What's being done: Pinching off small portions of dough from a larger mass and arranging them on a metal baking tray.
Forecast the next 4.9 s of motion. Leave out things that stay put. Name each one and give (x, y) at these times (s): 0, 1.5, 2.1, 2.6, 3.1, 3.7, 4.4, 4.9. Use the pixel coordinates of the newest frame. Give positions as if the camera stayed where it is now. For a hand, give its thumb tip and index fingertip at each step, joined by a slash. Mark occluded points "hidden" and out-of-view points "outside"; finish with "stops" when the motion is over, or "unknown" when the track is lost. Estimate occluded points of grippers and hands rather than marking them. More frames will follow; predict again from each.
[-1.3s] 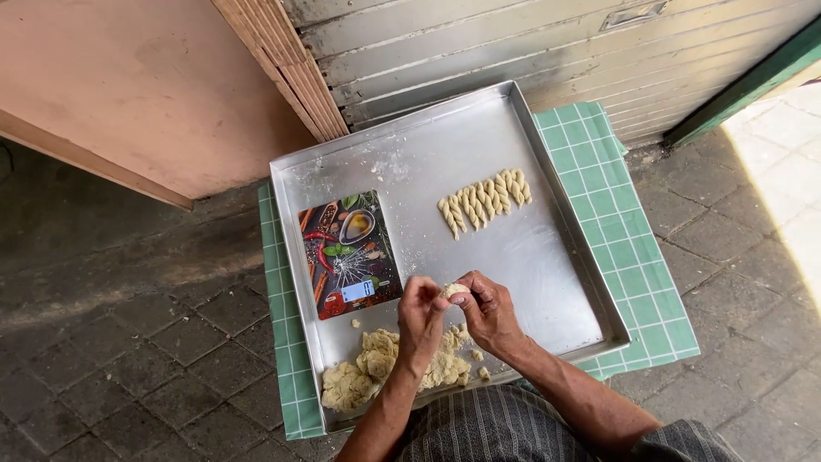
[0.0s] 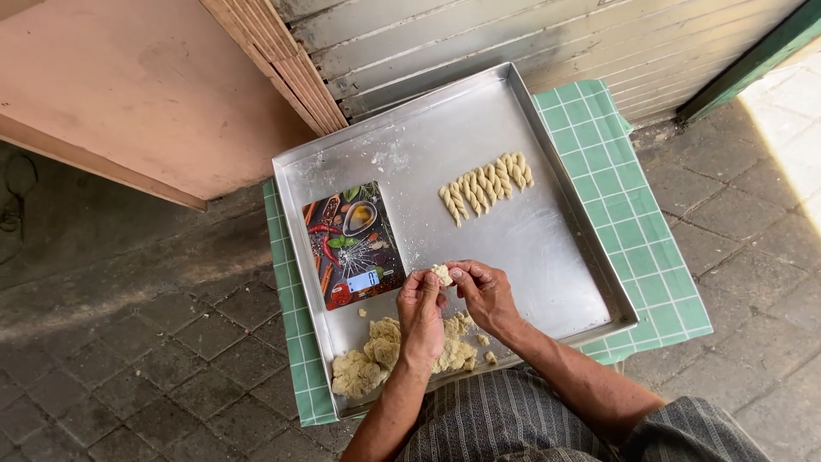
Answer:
small lump of dough: (441, 275) (449, 304) (447, 289) (451, 293) (444, 284) (472, 291) (451, 294) (457, 280)
left hand: (429, 275)/(441, 278) (445, 282)/(449, 299) (434, 286)/(445, 305) (441, 291)/(446, 305) (443, 286)/(453, 287) (463, 291)/(465, 280) (437, 290)/(446, 288) (453, 284)/(459, 282)
right hand: (452, 269)/(446, 269) (449, 302)/(444, 301) (453, 280)/(446, 279) (449, 295)/(452, 292) (449, 293)/(443, 277) (476, 274)/(471, 282) (452, 299)/(456, 290) (467, 272)/(453, 274)

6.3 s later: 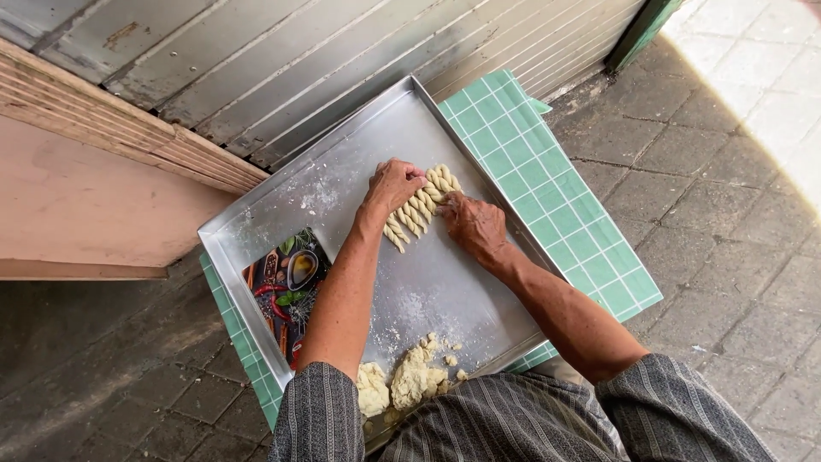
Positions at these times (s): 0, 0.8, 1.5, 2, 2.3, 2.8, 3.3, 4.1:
left hand: (421, 181)/(423, 178) (418, 176)/(425, 173) (428, 173)/(429, 175) (441, 167)/(441, 167) (448, 159)/(452, 159) (442, 186)/(449, 161) (445, 163)/(445, 167) (436, 158)/(438, 163)
right hand: (448, 212)/(450, 207) (461, 200)/(463, 197) (452, 200)/(459, 202) (456, 193)/(460, 191) (451, 190)/(460, 183) (449, 186)/(444, 198) (449, 188)/(449, 185) (462, 192)/(454, 183)

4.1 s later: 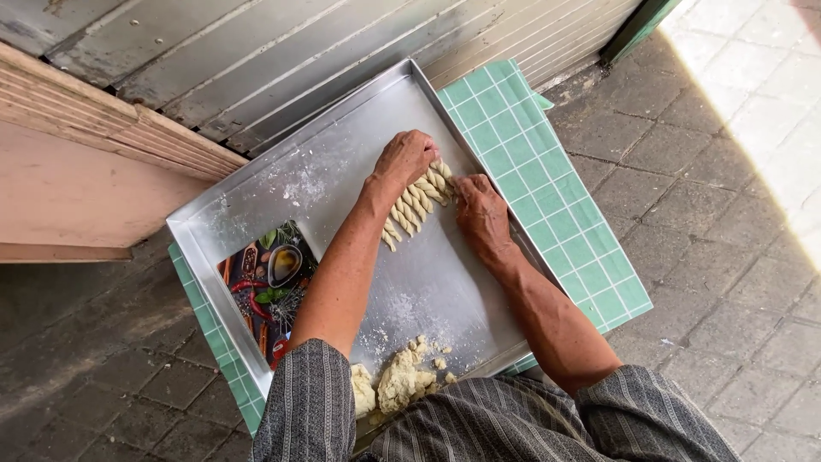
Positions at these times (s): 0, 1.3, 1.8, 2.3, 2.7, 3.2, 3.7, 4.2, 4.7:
left hand: (435, 155)/(436, 160) (419, 161)/(420, 165) (415, 161)/(419, 160) (387, 193)/(399, 185) (401, 188)/(403, 190) (413, 174)/(415, 175) (408, 175)/(412, 176) (405, 175)/(410, 179) (401, 188)/(406, 191)
right hand: (462, 194)/(453, 184) (461, 194)/(458, 188) (455, 211)/(455, 207) (445, 234)/(441, 225) (430, 218)/(428, 216) (432, 219)/(433, 209) (435, 213)/(435, 208) (435, 217)/(438, 220) (425, 226)/(428, 224)

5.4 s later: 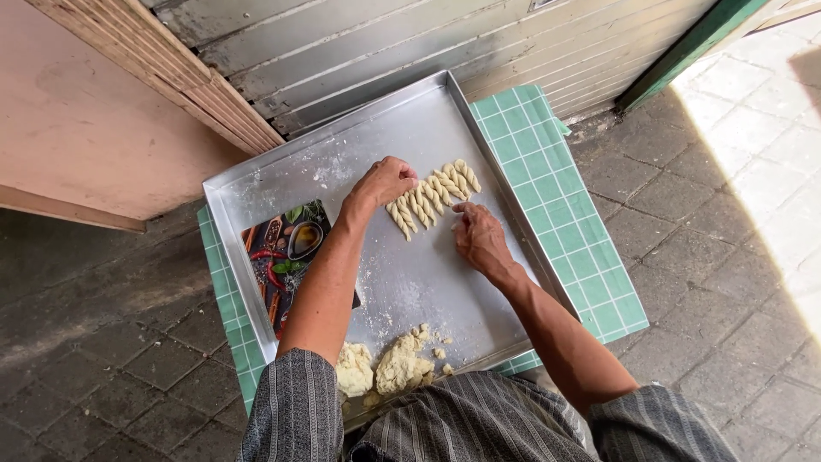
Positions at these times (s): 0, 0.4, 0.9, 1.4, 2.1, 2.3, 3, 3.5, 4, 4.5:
small lump of dough: hidden hidden hidden hidden (414, 316) (402, 324) (394, 351) (391, 345) (402, 335) (387, 331)
left hand: (412, 184)/(416, 186) (413, 184)/(416, 187) (396, 188)/(399, 194) (444, 311)/(440, 296) (405, 326)/(407, 321) (400, 326)/(397, 314) (382, 342)/(385, 349) (376, 335)/(403, 345) (387, 335)/(408, 353) (381, 332)/(396, 334)
right hand: (459, 226)/(454, 211) (443, 234)/(444, 218) (447, 236)/(450, 233) (435, 276)/(422, 269) (414, 313)/(416, 302) (403, 311)/(401, 317) (384, 366)/(386, 345) (388, 343)/(380, 333) (400, 318)/(400, 334) (390, 331)/(389, 328)

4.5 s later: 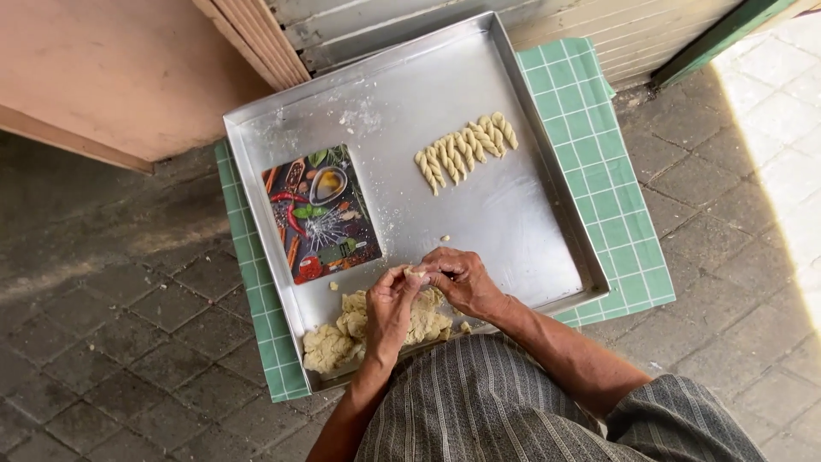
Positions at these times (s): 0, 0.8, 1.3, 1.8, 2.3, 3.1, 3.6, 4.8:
small lump of dough: (416, 273) (424, 268) (421, 253) (421, 256) (429, 248) (439, 258) (429, 262) (422, 252)
left hand: (412, 272)/(424, 278) (409, 271)/(417, 292) (409, 264)/(418, 283) (420, 264)/(424, 264) (421, 258)/(425, 252) (431, 261)/(427, 242) (410, 255)/(427, 256) (414, 247)/(421, 246)
right hand: (418, 274)/(417, 271) (418, 263)/(415, 265) (416, 262)/(416, 254) (424, 247)/(421, 252) (425, 252)/(426, 243) (445, 249)/(437, 251) (423, 271)/(421, 257) (433, 247)/(430, 247)

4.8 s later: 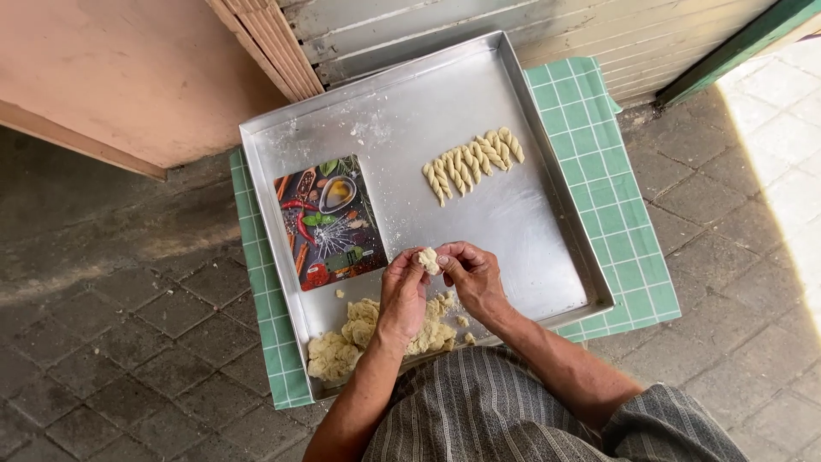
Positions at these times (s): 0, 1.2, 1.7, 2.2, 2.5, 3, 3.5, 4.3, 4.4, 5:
left hand: (421, 255)/(428, 254) (422, 265)/(423, 264) (406, 265)/(419, 284) (427, 284)/(435, 284) (418, 274)/(426, 290) (409, 268)/(422, 270) (413, 259)/(422, 259) (415, 263)/(416, 247) (415, 265)/(423, 258) (413, 263)/(434, 275)
right hand: (439, 255)/(436, 256) (434, 257)/(432, 268) (430, 275)/(430, 271) (431, 276)/(433, 270) (438, 260)/(433, 260) (431, 264)/(429, 276) (423, 278)/(430, 265) stops

